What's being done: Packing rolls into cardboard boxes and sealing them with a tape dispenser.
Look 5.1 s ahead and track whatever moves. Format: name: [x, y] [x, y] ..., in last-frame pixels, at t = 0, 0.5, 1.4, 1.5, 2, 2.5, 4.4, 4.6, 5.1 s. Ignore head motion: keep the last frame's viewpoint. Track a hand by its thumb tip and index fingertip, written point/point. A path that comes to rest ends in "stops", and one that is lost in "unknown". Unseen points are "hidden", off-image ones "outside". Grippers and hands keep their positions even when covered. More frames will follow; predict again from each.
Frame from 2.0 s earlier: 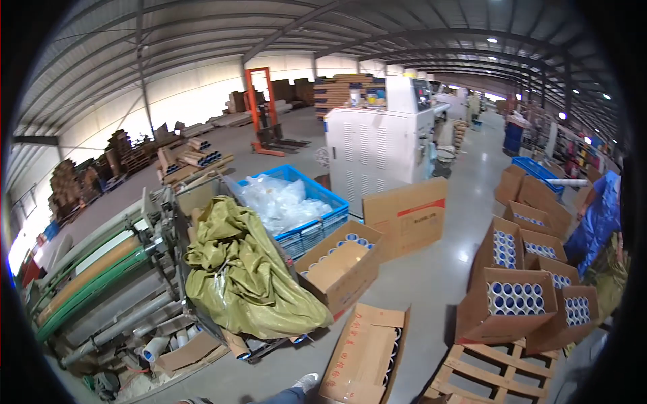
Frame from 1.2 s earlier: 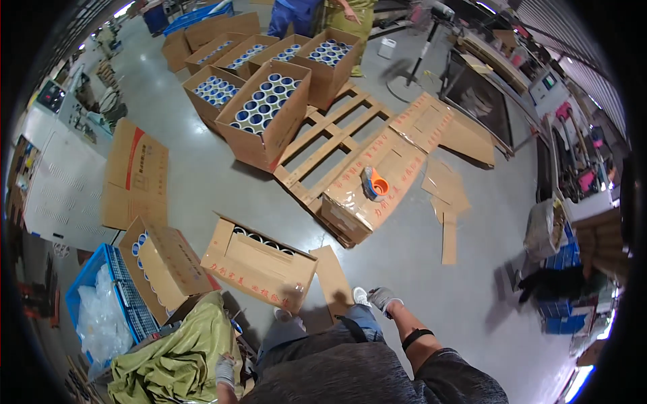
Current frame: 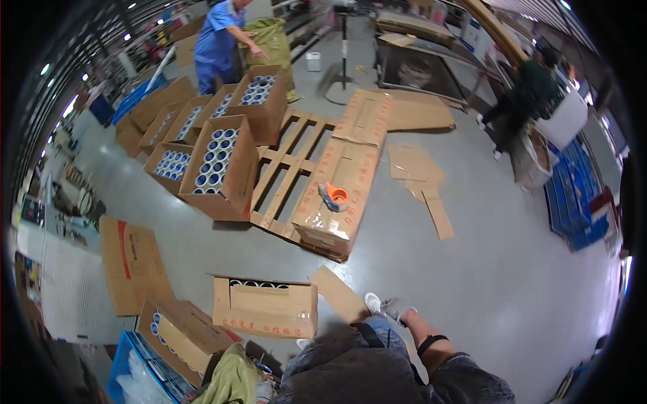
left hand: [258, 376]/[260, 375] [247, 360]/[249, 359] [280, 377]/[282, 375] [282, 384]/[284, 382] [245, 366]/[243, 363] [229, 303]/[220, 298] [224, 279]/[218, 275] [225, 278]/[218, 274] [248, 282]/[244, 277]
right hand: [381, 310]/[384, 310] [389, 304]/[392, 305] [390, 302]/[393, 303] [384, 299]/[388, 299] [343, 304]/[346, 302] [245, 271]/[245, 266] [251, 301]/[246, 291] [258, 302]/[251, 291] [278, 300]/[274, 288]

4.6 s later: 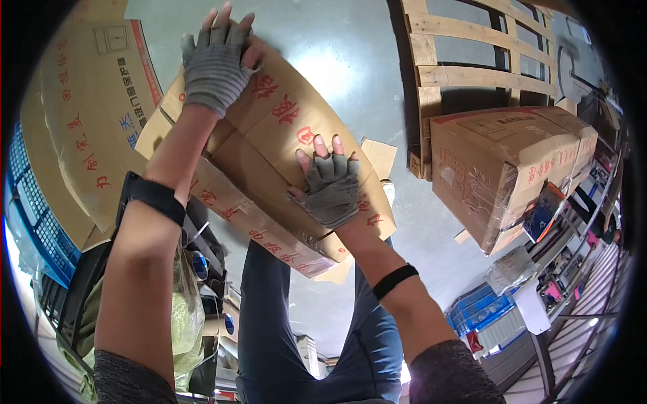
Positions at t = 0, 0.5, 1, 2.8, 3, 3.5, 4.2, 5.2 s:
cardboard box with red lettering: [268, 167] [276, 157] [290, 158] [257, 156] [257, 156] [257, 156] [257, 156] [251, 162]
blue and orange tape dispenser: [544, 211] [544, 211] [544, 211] [284, 137] [284, 139] [263, 133] [250, 123] [307, 188]
left hand: [259, 48]/[251, 18] [318, 121]/[319, 97] [306, 114]/[302, 80] [190, 80]/[202, 58] [189, 98]/[203, 92] [188, 60]/[192, 62] [200, 71]/[196, 62] [296, 121]/[297, 91]
right hand: [295, 192]/[303, 152] [343, 229]/[360, 198] [493, 231]/[517, 225] [266, 154]/[274, 149] [266, 163]/[281, 151] [251, 167]/[256, 145] [231, 138]/[240, 127] [301, 199]/[323, 195]

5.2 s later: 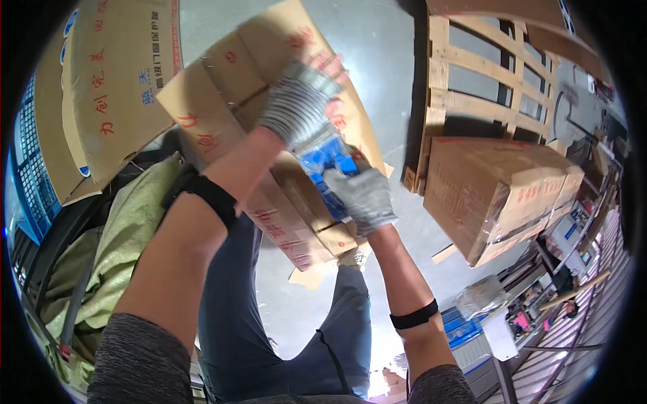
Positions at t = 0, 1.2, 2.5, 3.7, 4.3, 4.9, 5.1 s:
cardboard box with red lettering: [271, 136] [345, 188] [266, 194] [275, 157] [306, 176] [306, 137] [291, 141]
blue and orange tape dispenser: [329, 167] [369, 241] [337, 275] [301, 220] [356, 250] [356, 258] [389, 290]
left hand: [336, 101]/[343, 75] [389, 218]/[395, 196] [306, 225]/[297, 212] [254, 78]/[258, 37] [367, 248]/[376, 219] [365, 247]/[380, 218] [356, 252]/[368, 233]
right hand: [329, 171]/[345, 174] [371, 251]/[376, 241] [337, 301]/[360, 284] [311, 242]/[325, 221] [359, 257]/[364, 248] [359, 258]/[357, 257] [390, 303]/[386, 294]

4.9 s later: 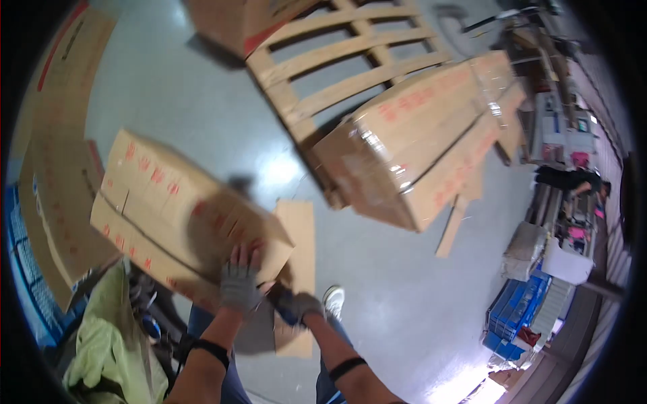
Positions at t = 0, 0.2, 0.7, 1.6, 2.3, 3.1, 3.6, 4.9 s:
cardboard box with red lettering: [187, 217] [178, 226] [178, 226] [178, 226] [178, 226] [160, 221] [158, 220] [184, 223]
blue and orange tape dispenser: [284, 302] [306, 320] [198, 344] [92, 229] [88, 161] [116, 102] [125, 120] [178, 181]
left hand: [269, 287]/[254, 251] [252, 293]/[252, 271] [146, 319]/[154, 305] [74, 252]/[77, 255] [102, 235]/[110, 241] [92, 193]/[93, 195] [98, 192]/[96, 192] [103, 200]/[114, 200]
right hand: [280, 301]/[292, 302] [307, 334]/[317, 326] [218, 375]/[220, 330] [82, 236]/[99, 205] [80, 158]/[87, 142] [112, 91]/[123, 82] [115, 127]/[123, 115] [179, 181]/[185, 181]

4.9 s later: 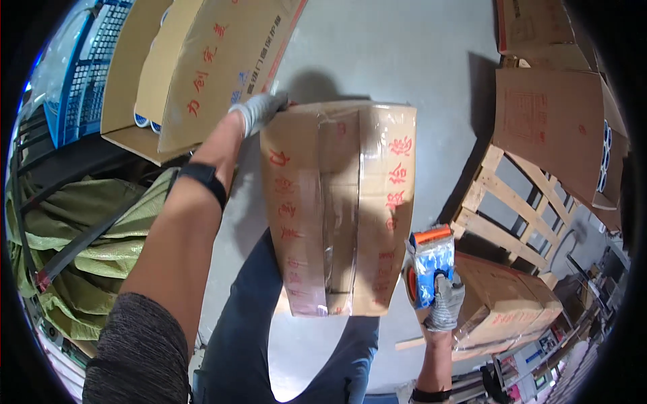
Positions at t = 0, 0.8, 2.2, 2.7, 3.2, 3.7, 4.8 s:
cardboard box with red lettering: [339, 207] [324, 298] [334, 244] [329, 245] [325, 234] [339, 235] [336, 207]
blue and orange tape dispenser: [431, 265] [354, 381] [390, 332] [415, 320] [388, 314] [363, 320] [388, 398]
left hand: [291, 97]/[295, 104] [336, 373]/[338, 366] [287, 303]/[275, 300] [286, 302]/[278, 298] [290, 303]/[281, 294] [340, 330]/[357, 323] [397, 397]/[397, 396]
right hand: [438, 277]/[437, 278] [363, 395]/[373, 376] [392, 341]/[398, 329] [417, 330]/[423, 317] [384, 310]/[392, 311] [367, 319]/[359, 312] outside/[389, 395]

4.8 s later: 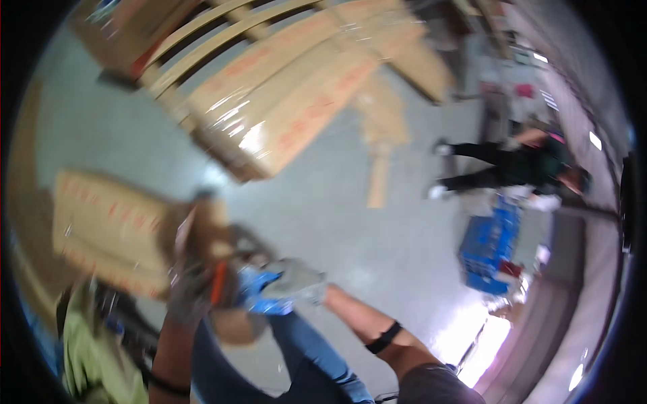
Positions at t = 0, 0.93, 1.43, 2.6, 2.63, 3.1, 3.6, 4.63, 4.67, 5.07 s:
cardboard box with red lettering: [136, 232] [136, 232] [136, 232] [136, 232] [136, 232] [130, 226] [129, 236] [121, 235] [121, 232] [123, 230]
blue and orange tape dispenser: [248, 286] [72, 257] [67, 247] [58, 259] [58, 258] [67, 236] [81, 223] [104, 181] [104, 181] [126, 174]
left hand: [211, 277]/[217, 275] [93, 313]/[96, 315] [102, 283]/[106, 283] [97, 295]/[102, 293] [99, 293]/[103, 292] [91, 260]/[79, 252] [89, 241]/[76, 231] [91, 228]/[83, 218] [91, 227]/[83, 217] [90, 221]/[82, 212]
right hand: [263, 296]/[261, 280] [70, 262]/[67, 238] [63, 248]/[64, 232] [53, 260]/[53, 242] [53, 259]/[53, 241] [62, 231]/[62, 214] [77, 216]/[81, 199] [97, 180]/[99, 170] [97, 179]/[99, 170] [125, 171]/[137, 173]

